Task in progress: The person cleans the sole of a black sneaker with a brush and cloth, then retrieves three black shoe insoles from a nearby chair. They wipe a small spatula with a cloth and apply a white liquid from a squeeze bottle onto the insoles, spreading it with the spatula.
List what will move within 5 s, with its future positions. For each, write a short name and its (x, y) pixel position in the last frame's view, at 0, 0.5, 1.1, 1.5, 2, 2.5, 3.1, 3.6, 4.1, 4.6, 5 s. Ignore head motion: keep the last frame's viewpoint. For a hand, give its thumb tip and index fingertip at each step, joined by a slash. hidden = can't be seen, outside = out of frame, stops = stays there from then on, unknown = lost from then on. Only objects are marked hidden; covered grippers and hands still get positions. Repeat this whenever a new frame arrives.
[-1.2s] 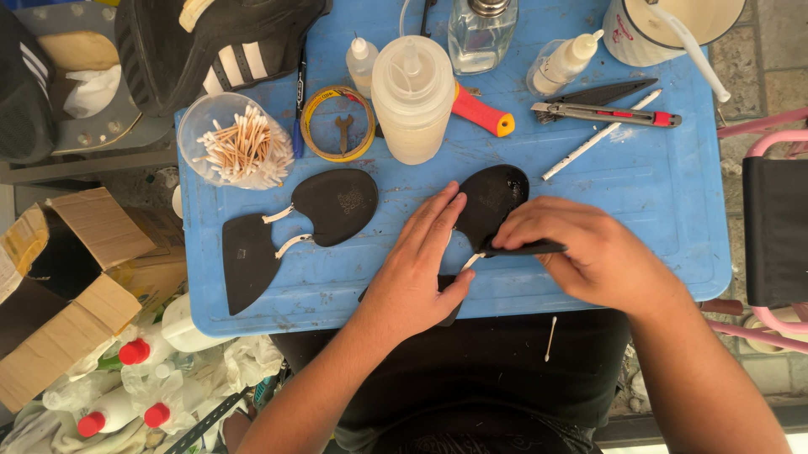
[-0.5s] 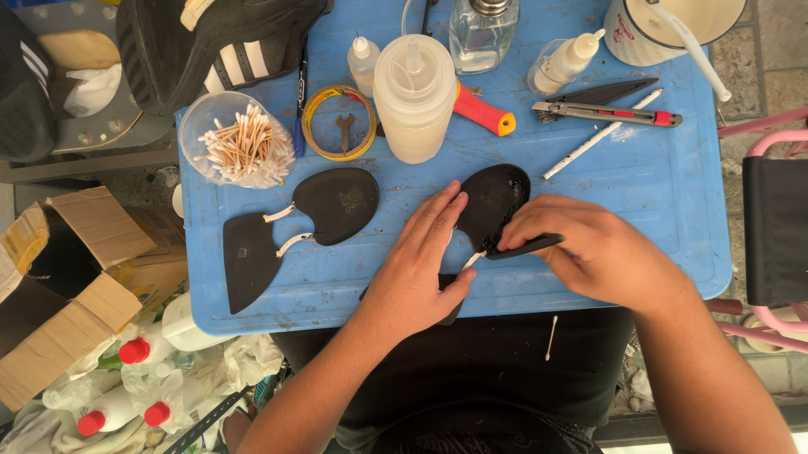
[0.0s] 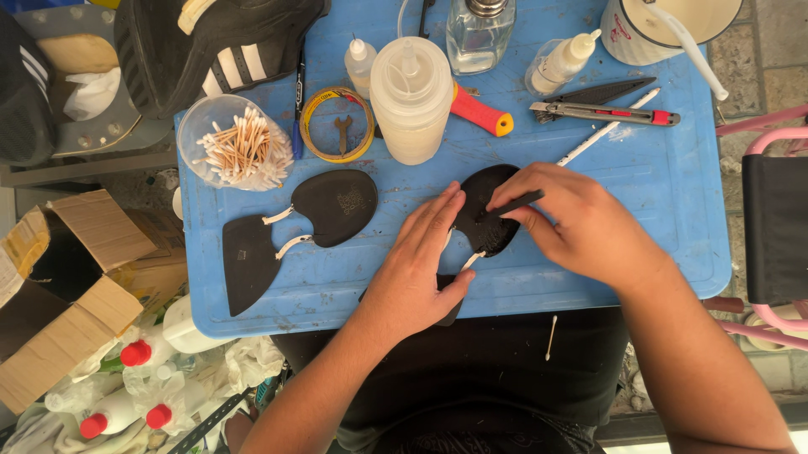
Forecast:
black spatula: (510, 206) (497, 225) (507, 226) (522, 211) (533, 203) (564, 202) (568, 208) (556, 214) (578, 219) (565, 195) (539, 192)
left hand: (472, 275)/(462, 191) (474, 277)/(452, 180) (477, 282)/(462, 191) (479, 282)/(462, 186) (477, 282)/(461, 186) (477, 280)/(470, 190) (518, 251)/(475, 173) (517, 252)/(475, 174) (518, 252)/(475, 175) (516, 255)/(481, 174) (512, 259)/(481, 167)
right hand: (514, 223)/(505, 209) (497, 236)/(493, 221) (512, 237)/(504, 222) (528, 218)/(519, 208) (550, 209)/(525, 198) (580, 213)/(546, 202) (543, 203)/(574, 201) (531, 203)/(558, 207) (556, 205)/(584, 213) (557, 204)/(556, 187) (537, 196)/(533, 187)

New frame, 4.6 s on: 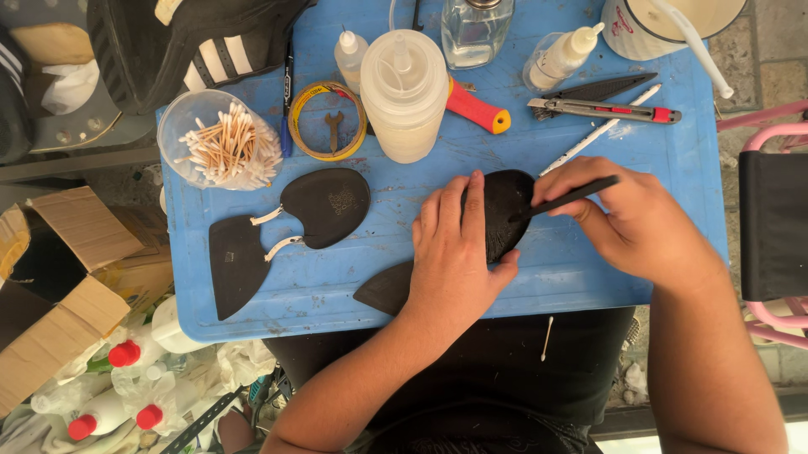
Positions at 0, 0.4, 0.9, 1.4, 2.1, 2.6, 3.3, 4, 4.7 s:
black spatula: (564, 198) (537, 195) (625, 186) (648, 192) (560, 326) (717, 279) (700, 273) (669, 267) (647, 273)
large translucent squeeze bottle: (404, 97) (404, 97) (404, 97) (404, 97) (586, 196) (709, 201) (658, 203) (634, 201) (609, 208)
left hand: (513, 259)/(477, 175) (509, 262)/(477, 168) (466, 306)/(424, 221) (443, 169)/(334, 78) (660, 286)/(545, 127) (492, 306)/(440, 225) (484, 282)/(448, 245) (477, 285)/(445, 254) (476, 282)/(444, 252)
right hand: (556, 207)/(555, 190) (535, 199)/(532, 190) (615, 190)/(644, 179) (702, 185)/(677, 181) (703, 277)/(572, 234) (760, 237)/(719, 220) (629, 227)/(688, 196) (597, 223)/(655, 191) (577, 234)/(620, 202)

